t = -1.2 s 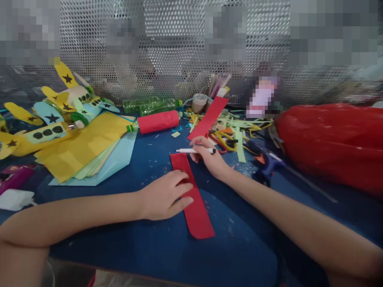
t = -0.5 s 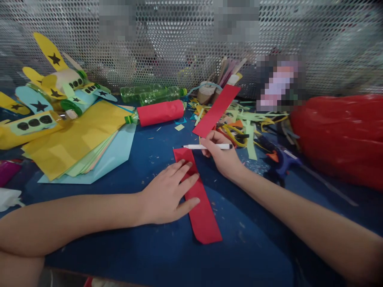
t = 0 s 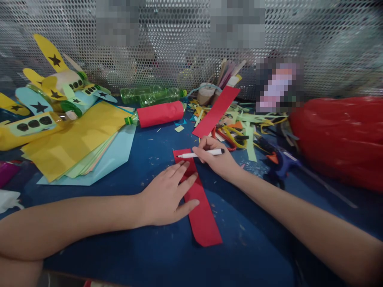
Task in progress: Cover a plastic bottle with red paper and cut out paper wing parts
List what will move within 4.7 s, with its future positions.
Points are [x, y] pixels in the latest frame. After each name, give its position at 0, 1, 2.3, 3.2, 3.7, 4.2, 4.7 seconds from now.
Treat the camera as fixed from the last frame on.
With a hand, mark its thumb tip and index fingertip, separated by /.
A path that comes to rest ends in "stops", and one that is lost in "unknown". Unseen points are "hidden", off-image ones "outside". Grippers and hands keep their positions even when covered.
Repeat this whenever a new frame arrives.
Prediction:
white marker pen: [202, 154] [200, 154] [205, 150] [212, 147] [210, 147] [213, 147] [217, 143]
right hand: [190, 147]/[201, 152] [189, 147]/[200, 153] [195, 144]/[207, 150] [204, 141]/[212, 147] [204, 142]/[212, 148] [206, 143]/[214, 147] [210, 136]/[224, 145]

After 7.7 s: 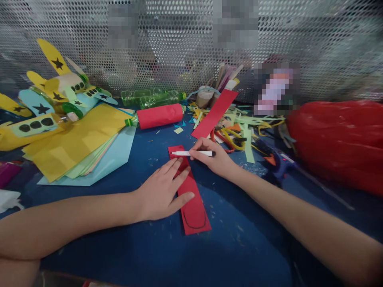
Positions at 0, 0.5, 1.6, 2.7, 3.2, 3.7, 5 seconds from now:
red paper strip with drawn outline: [189, 189] [189, 189] [189, 189] [189, 189] [189, 189] [189, 189] [179, 192]
white marker pen: [193, 153] [193, 154] [196, 149] [198, 149] [203, 150] [206, 149] [209, 141]
right hand: [190, 151]/[194, 154] [188, 151]/[194, 155] [190, 146]/[198, 150] [192, 146]/[201, 151] [197, 146]/[206, 149] [200, 146]/[208, 150] [212, 126]/[210, 141]

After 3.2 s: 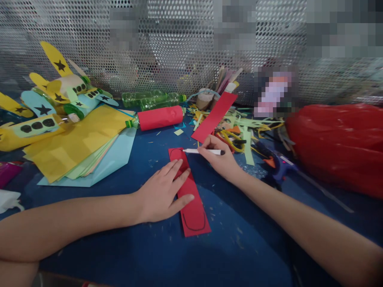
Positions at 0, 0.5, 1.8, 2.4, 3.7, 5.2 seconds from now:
red paper strip with drawn outline: [189, 191] [189, 191] [179, 194] [183, 189] stops
white marker pen: [203, 151] [206, 151] [209, 143] [224, 129] [210, 144] [207, 158]
left hand: [192, 197]/[188, 170] [193, 197]/[189, 170] [190, 192]/[187, 174] [189, 190]/[192, 168] [175, 156]/[175, 164] [166, 150]/[173, 148]
right hand: [197, 148]/[206, 151] [200, 148]/[208, 152] [212, 128]/[209, 143] [214, 131]/[214, 134] [221, 128]/[216, 140] [211, 146]/[208, 157]

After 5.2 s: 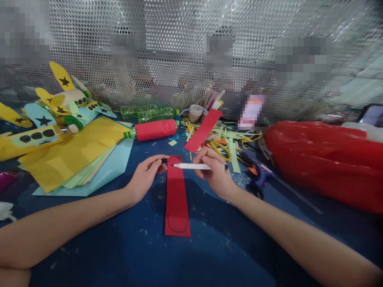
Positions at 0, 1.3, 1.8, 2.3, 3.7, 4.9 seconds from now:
white marker pen: [197, 166] [181, 168] [175, 180] [174, 184] hidden hidden
black marker cap: [163, 161] [158, 160] [150, 183] [151, 188] hidden hidden
scissors with red and yellow handles: [215, 148] [215, 148] [215, 148] [215, 148] [219, 143] [246, 140]
left hand: [162, 159]/[168, 158] [155, 152]/[154, 157] [149, 149]/[157, 158] [155, 152]/[165, 160] [166, 164]/[169, 167] [178, 175]/[173, 156]
right hand: [200, 156]/[198, 166] [180, 172]/[177, 169] [177, 182]/[176, 179] [174, 187]/[175, 185] [222, 145]/[223, 148] [241, 143]/[248, 145]

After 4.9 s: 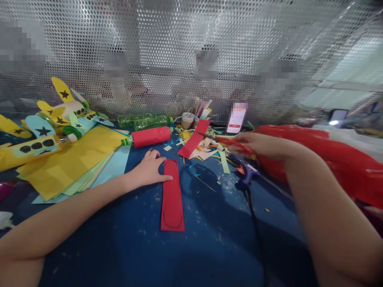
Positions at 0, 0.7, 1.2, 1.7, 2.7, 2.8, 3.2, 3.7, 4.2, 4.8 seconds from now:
red paper strip with drawn outline: [172, 195] [166, 166] [164, 103] [159, 86] [152, 81] [153, 81] [155, 83] [167, 81] [167, 82] [158, 78]
scissors with red and yellow handles: [230, 143] [199, 150] [188, 93] [184, 91] [186, 90] [186, 89] [188, 87] stops
left hand: [173, 178]/[168, 160] [166, 148]/[167, 146] [165, 76]/[167, 79] [163, 58]/[166, 63] [164, 47]/[168, 53] [164, 48]/[168, 54] [165, 40]/[165, 62] [168, 37]/[169, 56] [171, 32]/[171, 51] [166, 31]/[167, 53]
right hand: [227, 146]/[232, 147] [201, 137]/[186, 152] [193, 74]/[173, 104] [182, 77]/[175, 108] [182, 76]/[186, 110] [182, 78]/[185, 110] [182, 70]/[186, 107] stops

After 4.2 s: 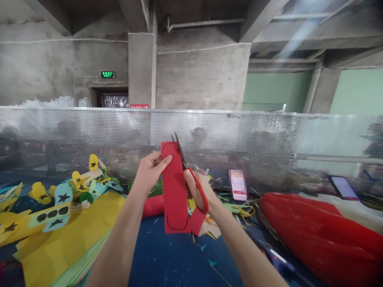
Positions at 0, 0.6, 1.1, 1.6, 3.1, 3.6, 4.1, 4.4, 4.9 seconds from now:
red paper strip with drawn outline: [175, 187] [171, 186] [166, 186] [156, 182] [156, 151] [135, 157] [138, 157] stops
left hand: [175, 155]/[175, 158] [173, 155]/[173, 159] [170, 156]/[172, 157] [166, 154]/[167, 155] [169, 150]/[170, 146] [158, 147]/[153, 144] [161, 147]/[157, 145] [162, 147]/[158, 145] [164, 147]/[156, 142]

